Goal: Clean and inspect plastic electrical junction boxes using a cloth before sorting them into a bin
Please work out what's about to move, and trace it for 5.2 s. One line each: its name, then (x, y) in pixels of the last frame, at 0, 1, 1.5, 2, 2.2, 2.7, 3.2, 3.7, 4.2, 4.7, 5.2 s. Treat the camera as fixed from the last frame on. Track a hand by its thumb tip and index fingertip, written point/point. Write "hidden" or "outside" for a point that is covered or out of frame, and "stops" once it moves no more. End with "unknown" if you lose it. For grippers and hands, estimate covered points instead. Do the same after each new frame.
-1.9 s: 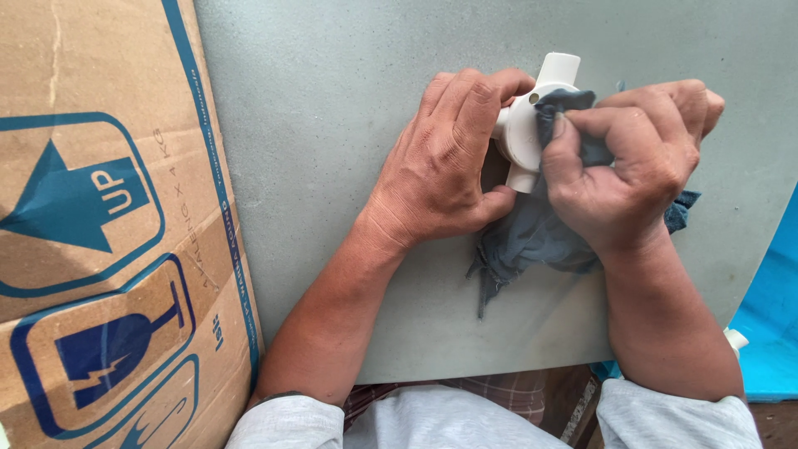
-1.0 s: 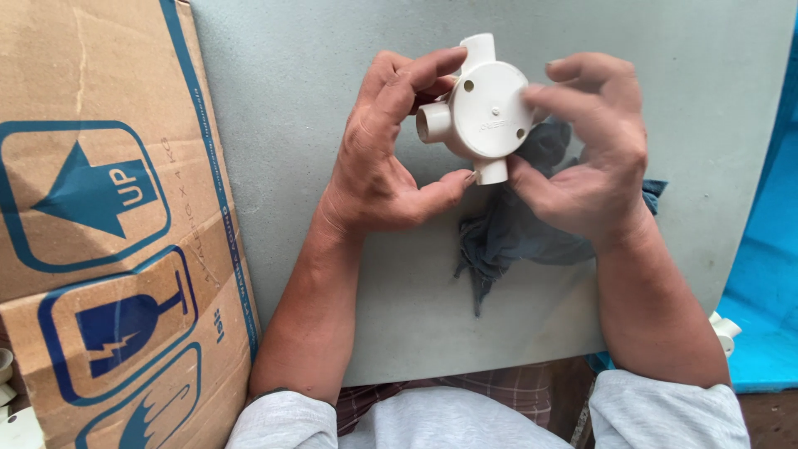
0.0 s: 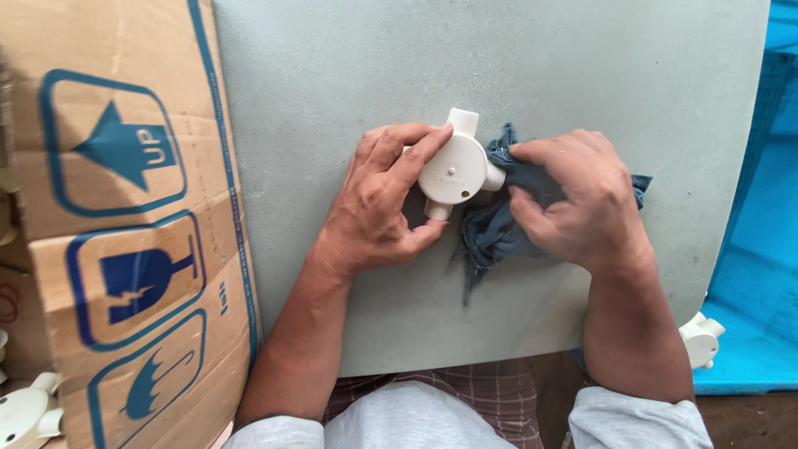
white plastic four-way junction box: (453, 167) (455, 178) (456, 179) (454, 172) (438, 154) (456, 168) (463, 173) (445, 261) outside outside outside
dark blue cloth rag: (517, 215) (510, 229) (513, 221) (515, 221) (515, 214) (530, 212) stops
left hand: (439, 209)/(445, 129) (457, 214)/(456, 135) (459, 219)/(457, 136) (468, 233)/(443, 128) (449, 235)/(416, 106) (463, 247)/(449, 139) (466, 243)/(444, 145) (454, 394)/(389, 287) outside outside outside
right hand: (520, 184)/(519, 153) (483, 177)/(495, 171) (486, 146)/(499, 144) (502, 133)/(512, 134) (527, 136)/(534, 124) (477, 200)/(493, 156) (492, 203)/(509, 170) (486, 318)/(500, 289) outside outside outside

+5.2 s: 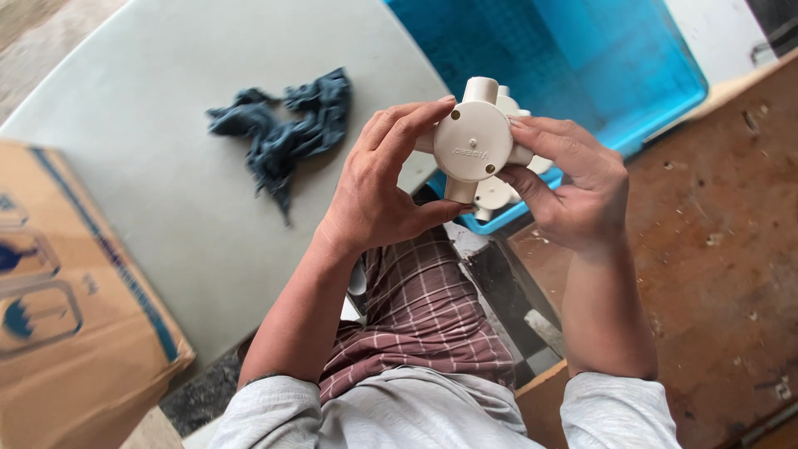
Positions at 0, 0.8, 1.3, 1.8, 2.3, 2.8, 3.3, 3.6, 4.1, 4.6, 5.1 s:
white plastic four-way junction box: (474, 141) (531, 97) (516, 109) stops
left hand: (477, 203)/(448, 105) (510, 128)/(531, 61) (505, 148)/(519, 80) (493, 151)/(511, 91) (491, 135)/(502, 89) (292, 263)/(244, 202) outside outside outside outside outside
right hand: (500, 166)/(512, 131) (555, 102)/(561, 78) (542, 103)/(539, 88) (533, 105)/(532, 95) (518, 109)/(523, 91) (317, 222)/(299, 192) outside outside outside outside outside

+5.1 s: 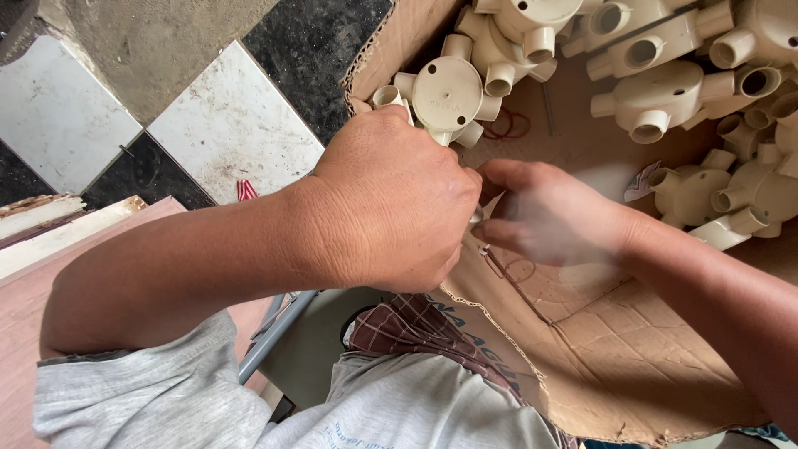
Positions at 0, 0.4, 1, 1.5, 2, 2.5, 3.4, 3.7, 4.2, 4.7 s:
dark blue cloth rag: (765, 394) (765, 394) (765, 394) (765, 394) (765, 394) (765, 394) (746, 383) (745, 377) (752, 383) (764, 381)
white plastic four-way junction box: (475, 217) (479, 197) (538, 191) outside outside (778, 419) outside (781, 349) outside outside
left hand: (451, 226)/(440, 207) (450, 230)/(454, 170) (528, 217)/(540, 161) outside outside (735, 444)/outside outside (782, 368)/outside outside (779, 361)/outside
right hand: (486, 227)/(478, 201) (495, 198)/(487, 169) (571, 225)/(570, 184) outside outside outside outside outside outside outside

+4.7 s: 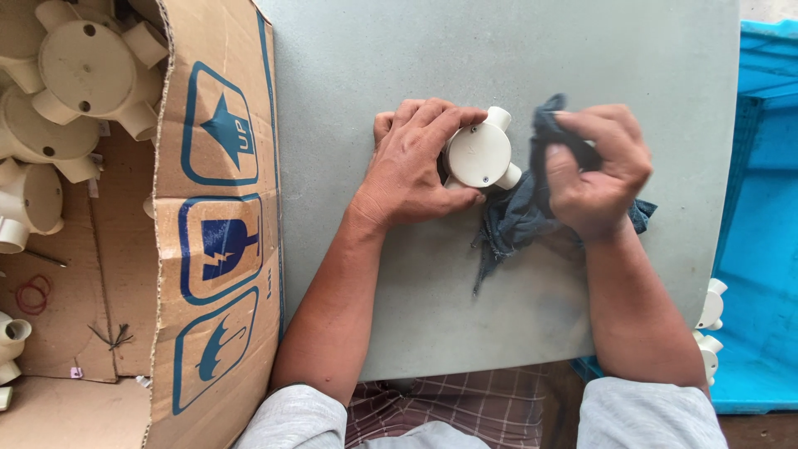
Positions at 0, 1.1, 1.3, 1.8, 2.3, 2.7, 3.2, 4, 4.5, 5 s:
dark blue cloth rag: (526, 212) (516, 225) (511, 230) (522, 229) stops
left hand: (474, 204)/(484, 120) (477, 196)/(490, 121) (480, 195)/(488, 114) (471, 202)/(492, 110) (477, 203)/(488, 111) (479, 201)/(483, 111) (496, 210)/(487, 119) (493, 211)/(494, 121) (492, 225)/(497, 128) (483, 202)/(498, 124)
right hand: (559, 140)/(558, 121) (510, 156)/(506, 159) (496, 160)/(491, 159) (492, 167)/(487, 157) (507, 151)/(508, 135) (501, 152)/(497, 142) (509, 151)/(510, 137) (506, 155)/(503, 150) (511, 145)/(511, 138) (509, 152)/(512, 149)

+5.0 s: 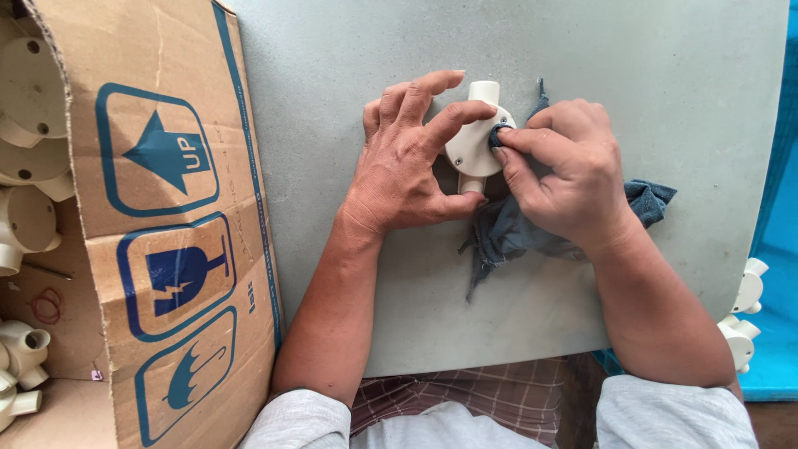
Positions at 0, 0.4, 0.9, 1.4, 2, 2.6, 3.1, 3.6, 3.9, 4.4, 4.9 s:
dark blue cloth rag: (517, 232) (517, 231) (516, 231) (518, 232) (511, 235) (517, 237) (510, 237) (511, 237) (512, 237) (504, 242) (501, 242)
left hand: (475, 200)/(487, 114) (472, 201)/(495, 124) (477, 203)/(496, 121) (505, 213)/(493, 116) (493, 187)/(488, 111) (492, 205)/(476, 110) (485, 221)/(488, 104) (488, 190)/(496, 103) (497, 197)/(487, 101) (484, 203)/(492, 107) (486, 194)/(495, 116)
right hand: (501, 144)/(505, 140) (505, 140)/(511, 139) (498, 149)/(507, 152) (500, 156)/(505, 154) (493, 176)/(495, 175) (498, 157)/(499, 156) (497, 155)/(496, 153) (490, 164)/(490, 169) (496, 160)/(497, 158) (478, 177)/(482, 172) (478, 171)/(480, 176)

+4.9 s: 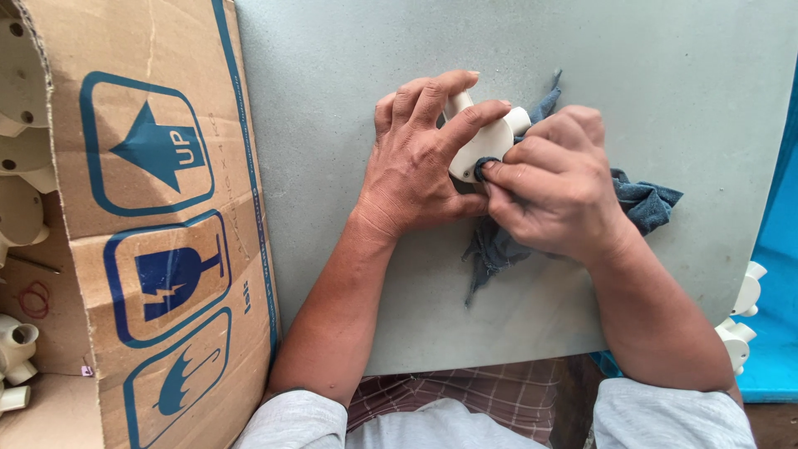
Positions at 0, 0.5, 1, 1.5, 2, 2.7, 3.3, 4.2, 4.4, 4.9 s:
dark blue cloth rag: (505, 243) (520, 238) (512, 237) (510, 239) (515, 237) (516, 235) (513, 238) (515, 235) stops
left hand: (489, 192)/(501, 111) (514, 203)/(496, 107) (507, 196)/(497, 106) (504, 196)/(497, 106) (514, 200)/(496, 105) (508, 200)/(499, 104) (493, 196)/(499, 109) (506, 202)/(499, 107) stops
right hand: (482, 170)/(485, 174) (503, 151)/(504, 153) (488, 169)/(498, 166) (488, 169)/(494, 173) (506, 152)/(507, 158) (508, 164)/(513, 167) (490, 177)/(491, 185) (504, 152)/(510, 159) (502, 156)/(507, 160) (506, 149)/(510, 159)

